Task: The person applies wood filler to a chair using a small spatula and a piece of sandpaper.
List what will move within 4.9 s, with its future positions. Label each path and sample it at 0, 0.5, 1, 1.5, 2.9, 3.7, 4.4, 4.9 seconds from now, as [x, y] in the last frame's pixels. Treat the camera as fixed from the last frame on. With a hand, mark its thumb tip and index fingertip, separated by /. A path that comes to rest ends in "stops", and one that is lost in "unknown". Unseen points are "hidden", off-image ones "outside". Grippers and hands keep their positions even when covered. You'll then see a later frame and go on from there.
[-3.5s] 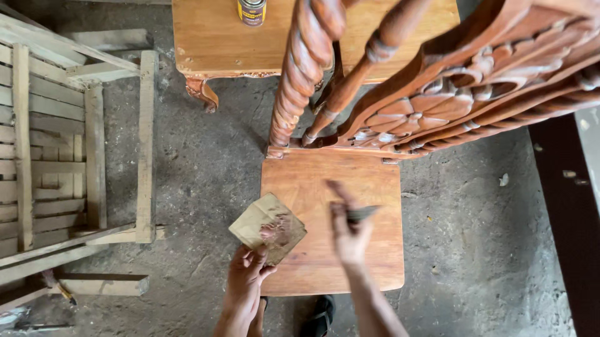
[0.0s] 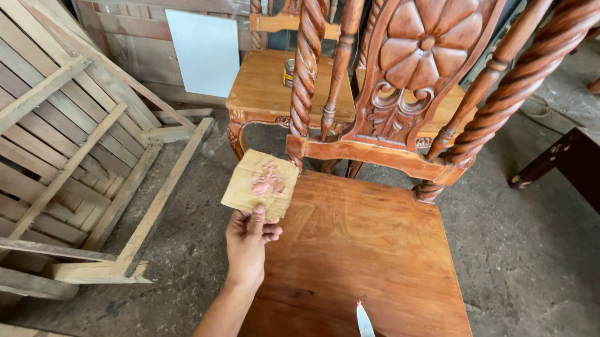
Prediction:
sandpaper square with pink filler: [262, 185] [330, 228] [406, 225] [417, 211] [419, 212] [421, 216] [432, 232] [437, 232]
small metal spatula with black grip: [367, 330] [422, 327] [493, 295] [467, 194] [462, 194] [493, 209] [449, 194] [445, 179]
left hand: [260, 207]/[266, 215] [320, 245]/[321, 249] [389, 235]/[388, 237] [398, 197]/[395, 202] [402, 197]/[393, 206] [400, 201]/[394, 209] [405, 225]/[410, 235] [414, 228]/[413, 243]
right hand: [356, 323]/[347, 304] [422, 336]/[412, 311] [491, 303]/[491, 281] [472, 204]/[472, 193] [460, 198]/[466, 185] [487, 214]/[494, 200] [454, 206]/[453, 196] [442, 196]/[446, 178]

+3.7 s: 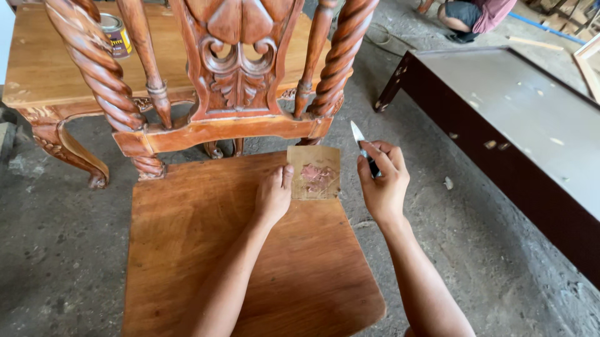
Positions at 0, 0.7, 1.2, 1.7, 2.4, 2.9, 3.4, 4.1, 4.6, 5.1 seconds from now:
sandpaper square with pink filler: [314, 172] [325, 188] [329, 186] [312, 193] [313, 185] stops
small metal spatula with black grip: [365, 152] [330, 146] [323, 132] [337, 140] [329, 147] [333, 147] [334, 138] [334, 129] stops
left hand: [291, 165]/[290, 174] [298, 191]/[307, 197] [308, 191]/[312, 203] [305, 204]/[305, 211] [306, 197]/[306, 207] [307, 189]/[304, 198] [304, 191]/[302, 199] stops
right hand: [361, 158]/[364, 144] [337, 156]/[334, 147] [325, 150]/[323, 131] [340, 150]/[338, 139] [335, 157]/[330, 145] [336, 158]/[325, 144] [333, 148]/[323, 133] [332, 139]/[323, 124] stops

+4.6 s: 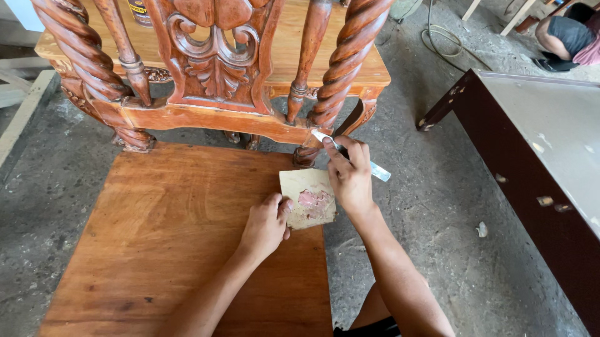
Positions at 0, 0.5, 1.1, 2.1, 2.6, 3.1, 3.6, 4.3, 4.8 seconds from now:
sandpaper square with pink filler: [307, 198] [307, 200] [305, 198] [302, 195] [301, 195] [300, 194] [299, 194] [294, 191] [295, 190]
small metal spatula with black grip: [341, 150] [343, 151] [344, 152] [338, 158] [331, 152] [335, 152] [341, 152] [340, 156] [331, 158]
left hand: [293, 203]/[292, 210] [293, 203]/[292, 209] [290, 203]/[290, 209] [287, 201]/[286, 207] [286, 202]/[285, 207] [286, 200]/[285, 207] [286, 201]/[285, 208] [281, 198]/[279, 204] [281, 198]/[280, 205]
right hand: [336, 162]/[327, 141] [338, 161]/[329, 140] [337, 163]/[328, 141] [336, 166]/[324, 146] [329, 162]/[318, 142] [333, 161]/[319, 141] [338, 165]/[323, 145] [338, 166]/[324, 145] [331, 168]/[315, 150]

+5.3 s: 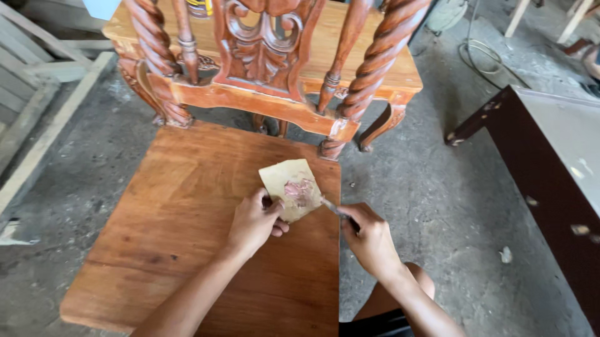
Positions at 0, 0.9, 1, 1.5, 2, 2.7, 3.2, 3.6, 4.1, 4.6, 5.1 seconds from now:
sandpaper square with pink filler: [292, 189] [294, 193] [300, 197] [318, 208] [326, 196] [312, 177] stops
small metal spatula with black grip: [343, 215] [358, 208] [353, 210] [372, 194] [380, 169] [361, 131] [358, 129] [356, 127] [351, 135] [356, 131] [360, 134]
left hand: [284, 200]/[284, 200] [283, 206]/[282, 208] [286, 207]/[285, 207] [294, 208]/[287, 198] [301, 193]/[309, 187] [294, 179]/[295, 177] stops
right hand: [346, 217]/[340, 200] [357, 219]/[338, 206] [357, 214]/[348, 199] [352, 199]/[349, 195] [365, 173]/[362, 169] [367, 140]/[362, 127] [363, 137]/[357, 123] [364, 138]/[357, 125] [360, 146]/[352, 133] [364, 142]/[357, 131] [367, 144]/[361, 132]

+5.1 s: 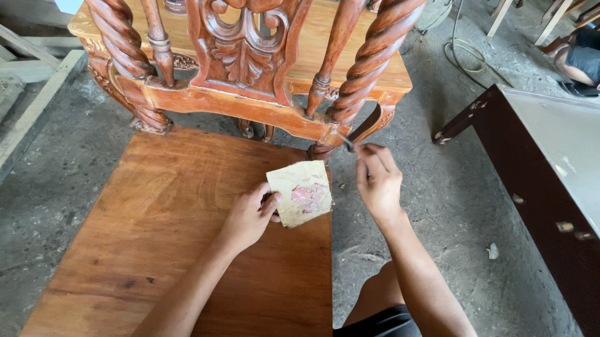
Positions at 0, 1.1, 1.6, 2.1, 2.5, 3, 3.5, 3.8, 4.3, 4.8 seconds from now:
sandpaper square with pink filler: [300, 193] [300, 193] [300, 194] [293, 188] [289, 184] [290, 172] [294, 187] [280, 192] [73, 293] [83, 226]
small metal spatula with black grip: [352, 147] [349, 142] [354, 139] [361, 164] [373, 206] [353, 207] [370, 242] [359, 333] outside outside
left hand: [281, 195]/[282, 193] [282, 195]/[283, 191] [283, 197]/[284, 194] [274, 195]/[276, 187] [272, 193]/[269, 184] [278, 192]/[277, 181] [283, 207]/[283, 201] [266, 218]/[269, 213] [54, 329]/[53, 296] [60, 267]/[57, 256]
right hand: [360, 157]/[354, 145] [362, 151]/[357, 139] [364, 148]/[358, 134] [360, 172]/[360, 162] [371, 202]/[374, 194] [350, 210]/[351, 206] [362, 249]/[366, 237] [351, 319]/[361, 310] outside outside

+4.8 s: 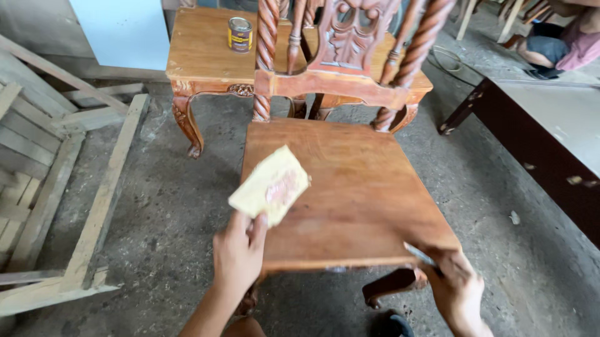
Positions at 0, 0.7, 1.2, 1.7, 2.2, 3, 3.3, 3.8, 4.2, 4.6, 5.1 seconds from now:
sandpaper square with pink filler: [270, 187] [263, 106] [284, 102] [276, 94] [208, 223] [162, 245] [235, 226] [249, 223] [251, 220] [242, 216] [240, 200]
small metal spatula with black grip: [427, 259] [428, 188] [430, 166] [431, 160] [342, 232] [249, 209] [295, 252] [297, 248] [306, 230] [297, 265] [330, 197]
left hand: [263, 217]/[254, 212] [261, 132]/[256, 138] [278, 129]/[271, 129] [272, 125]/[266, 124] [223, 254]/[212, 240] [174, 271]/[173, 259] [237, 255]/[235, 243] [256, 254]/[251, 243] [256, 251]/[254, 245] [245, 245]/[242, 236] [243, 228]/[242, 218]
right hand: [421, 265]/[428, 253] [415, 191]/[428, 183] [415, 168]/[431, 171] [416, 163]/[428, 150] [346, 239]/[347, 231] [266, 231]/[266, 218] [307, 260]/[301, 246] [309, 263]/[302, 246] [329, 244]/[312, 225] [330, 282]/[317, 252] [338, 207]/[332, 191]

